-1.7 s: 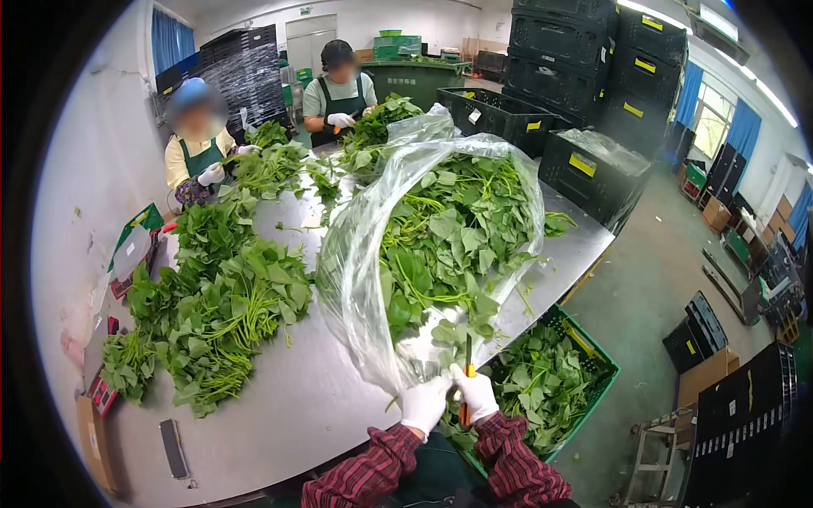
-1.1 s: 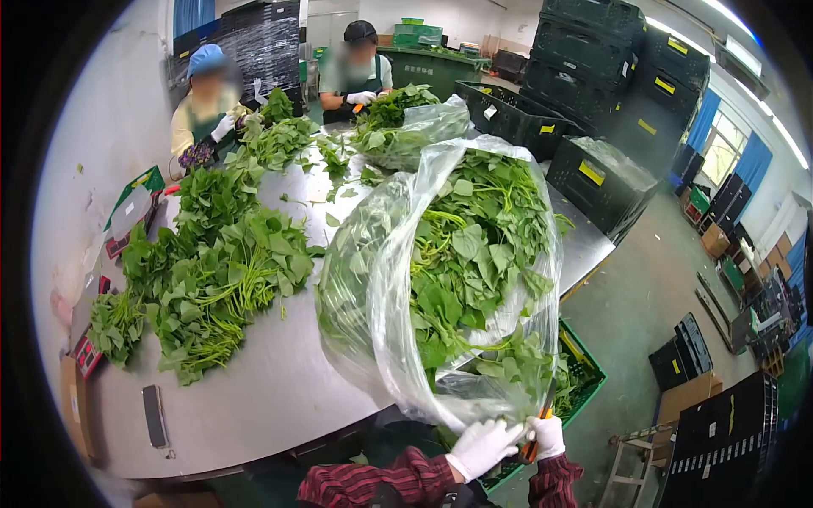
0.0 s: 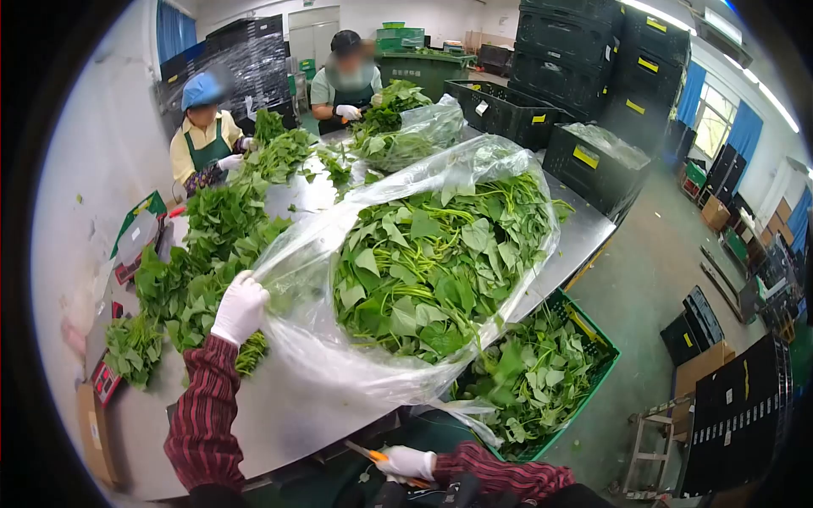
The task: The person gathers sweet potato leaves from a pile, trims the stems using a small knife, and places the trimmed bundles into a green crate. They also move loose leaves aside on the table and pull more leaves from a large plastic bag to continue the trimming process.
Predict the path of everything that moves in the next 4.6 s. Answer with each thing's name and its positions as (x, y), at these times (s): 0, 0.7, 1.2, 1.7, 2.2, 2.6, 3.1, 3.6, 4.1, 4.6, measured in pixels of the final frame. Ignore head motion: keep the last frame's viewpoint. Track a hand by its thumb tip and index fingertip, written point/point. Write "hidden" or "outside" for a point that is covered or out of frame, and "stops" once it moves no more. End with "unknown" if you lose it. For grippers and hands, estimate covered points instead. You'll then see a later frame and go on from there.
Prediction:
orange utility knife: (377, 456) (485, 377) (492, 385) (510, 373) (520, 375) (517, 377) (463, 369) (357, 375) (353, 386) (299, 391)
bunch of sweet potato leaves: hidden hidden (400, 250) (404, 260) (351, 265) (297, 305) (293, 392) (304, 421) (305, 429) (303, 431)
left hand: (262, 305)/(265, 304) (382, 282)/(396, 269) (393, 253)/(416, 237) (392, 277)/(414, 259) (330, 252)/(319, 233) (238, 282)/(240, 265) (237, 388)/(233, 364) (258, 413)/(250, 394) (263, 413)/(252, 391) (270, 414)/(256, 386)
right hand: (374, 466)/(382, 475) (472, 388)/(473, 391) (482, 391)/(482, 396) (498, 377)/(498, 381) (509, 379)/(507, 383) (507, 382)/(505, 386) (444, 383)/(443, 371) (359, 381)/(345, 350) (367, 376)/(327, 354) (307, 380)/(275, 369)

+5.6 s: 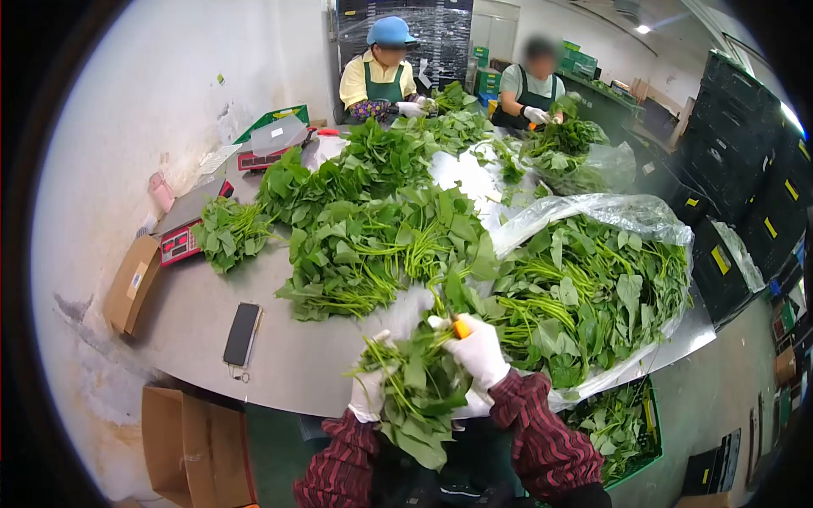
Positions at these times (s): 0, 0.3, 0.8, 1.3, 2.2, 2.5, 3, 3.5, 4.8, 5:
orange utility knife: (460, 328) (435, 346) (444, 338) (505, 376) (550, 373) (553, 430) (613, 454) (621, 460) (579, 470) (591, 477)
bunch of sweet potato leaves: (414, 391) (435, 401) (445, 407) (472, 396) (485, 439) (533, 469) (579, 483) (585, 491) (575, 462) (583, 460)
left hand: (397, 367)/(388, 335) (410, 358)/(422, 337) (447, 399)/(446, 382) (472, 412)/(479, 394) (443, 411)/(434, 388) (513, 435)/(517, 409) (576, 483)/(586, 442) (579, 477)/(588, 465) (571, 462)/(573, 448) (571, 467)/(574, 455)
right hand: (439, 342)/(442, 330) (422, 367)/(418, 345) (436, 342)/(453, 344) (481, 387)/(486, 388) (527, 380)/(537, 353) (515, 456)/(528, 406) (590, 448)/(593, 439) (609, 455)/(613, 445) (585, 471)/(590, 465) (589, 481)/(589, 483)

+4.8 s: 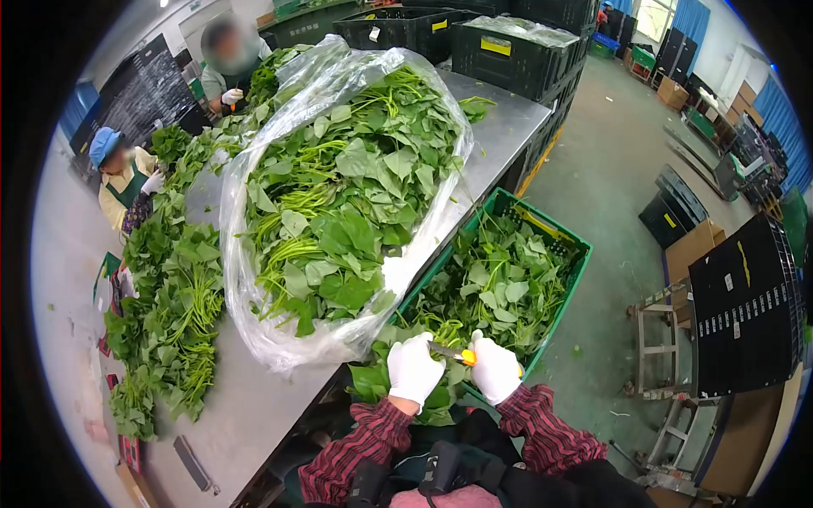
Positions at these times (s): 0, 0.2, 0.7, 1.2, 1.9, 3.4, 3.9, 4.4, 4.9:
orange utility knife: (466, 357) (510, 339) (493, 349) (492, 345) (477, 348) (476, 351) (475, 345) (483, 328) (452, 342)
bunch of sweet potato leaves: (413, 375) (409, 372) (412, 370) (403, 416) (151, 321) (161, 327) stops
bunch of sweet potato leaves: hidden hidden hidden hidden (270, 238) (276, 203) (160, 239) (227, 335) (407, 392)
left hand: (443, 360)/(429, 346) (443, 366)/(432, 354) (441, 384)/(434, 364) (402, 397)/(401, 366) (174, 344)/(181, 324) (250, 230)/(250, 210) (139, 261)/(129, 247) (196, 304)/(209, 292) (396, 349)/(413, 345)
right hand: (473, 353)/(474, 344) (511, 345)/(513, 345) (498, 354)/(502, 355) (485, 351)/(486, 345) (466, 349)/(477, 346) (464, 356)/(478, 354) (465, 351)/(478, 349) (470, 329)/(479, 328) (446, 345)/(442, 327)

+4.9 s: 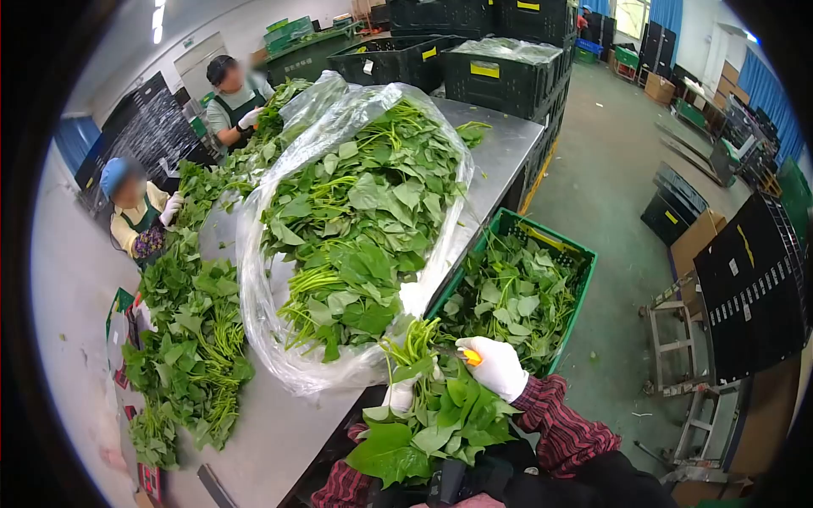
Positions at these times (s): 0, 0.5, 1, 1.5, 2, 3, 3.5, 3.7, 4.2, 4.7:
orange utility knife: (471, 356) (479, 349) (479, 343) (474, 357) (488, 355) (498, 349) (494, 356) (477, 360) (488, 363) (485, 365)
bunch of sweet potato leaves: (432, 406) (451, 409) (447, 405) (452, 394) (440, 390) (110, 332) (167, 344) stops
left hand: (420, 365)/(435, 361) (441, 365)/(458, 370) (456, 369)/(463, 359) (444, 361)/(441, 341) (437, 372)/(434, 345) (147, 344)/(146, 325) (207, 339)/(213, 315) (273, 314)/(274, 286) (314, 307)/(313, 300) (306, 319)/(310, 283)
right hand: (465, 358)/(460, 342) (474, 355)/(477, 347) (480, 346)/(478, 339) (479, 350)/(479, 345) (486, 354)/(481, 344) (489, 359)/(495, 361) (484, 363)/(496, 363) (468, 369)/(480, 367) (477, 372)/(491, 371) (474, 374)/(489, 371)

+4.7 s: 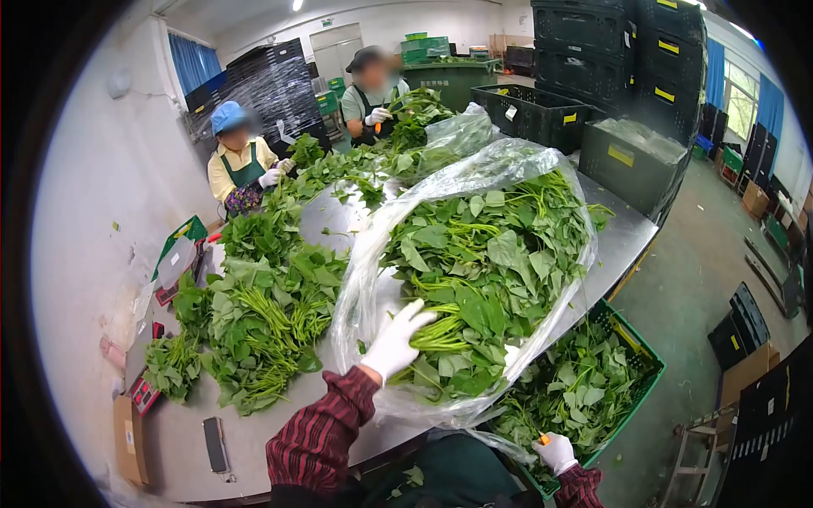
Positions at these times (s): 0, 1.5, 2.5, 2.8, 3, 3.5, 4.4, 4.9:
orange utility knife: (542, 439) (501, 437) (420, 388) (456, 377) (446, 397) (470, 390) (486, 361) (477, 363)
bunch of sweet potato leaves: (455, 324) (442, 344) (373, 231) (341, 252) (385, 319) (407, 336) (414, 334) (417, 340)
left hand: (410, 347)/(429, 316) (390, 380)/(399, 345) (331, 263)/(343, 252) (326, 297)/(344, 291) (383, 353)/(400, 344) (413, 369)/(432, 361) (420, 389)/(422, 368) (441, 387)/(441, 342)
right hand: (531, 444)/(544, 446) (491, 440)/(499, 434) (427, 382)/(417, 358) (424, 387)/(430, 357) (414, 412)/(445, 352) (429, 397)/(450, 350) (455, 360)/(462, 353) (445, 366)/(448, 357)

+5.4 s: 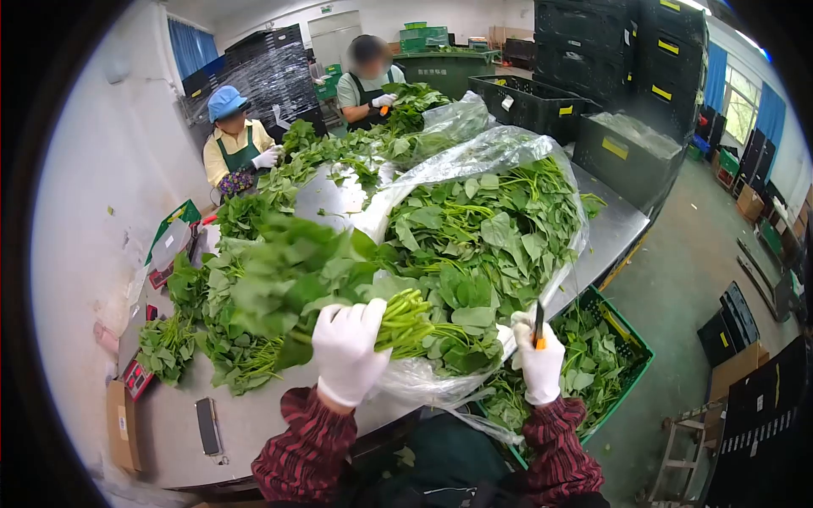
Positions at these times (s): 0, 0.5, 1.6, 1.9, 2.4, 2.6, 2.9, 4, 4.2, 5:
orange utility knife: (539, 340) (531, 402) (549, 417) (564, 408) (539, 409) (543, 409) (527, 408) (534, 394) (526, 384) (473, 376)
bunch of sweet potato leaves: (330, 292) (498, 400) (502, 415) (429, 439) (233, 377) stops
bunch of sweet potato leaves: (451, 328) (451, 328) (451, 328) (451, 328) (451, 328) (451, 328) (451, 328) (275, 259) (234, 261) (396, 347)
left hand: (394, 339)/(386, 309) (513, 400)/(505, 382) (519, 431)/(516, 408) (412, 435)/(410, 423) (275, 410)/(261, 371) (275, 400)/(266, 365) (404, 357)/(404, 326) (302, 299)/(300, 284) (257, 295)/(253, 277) (417, 370)/(436, 357)
right hand: (515, 330)/(518, 317) (524, 398)/(532, 378) (541, 413)/(544, 400) (552, 409)/(558, 413) (530, 410)/(538, 411) (532, 410)/(540, 413) (518, 409)/(527, 411) (517, 395)/(520, 390) (506, 386)/(507, 371) (454, 369)/(459, 360)

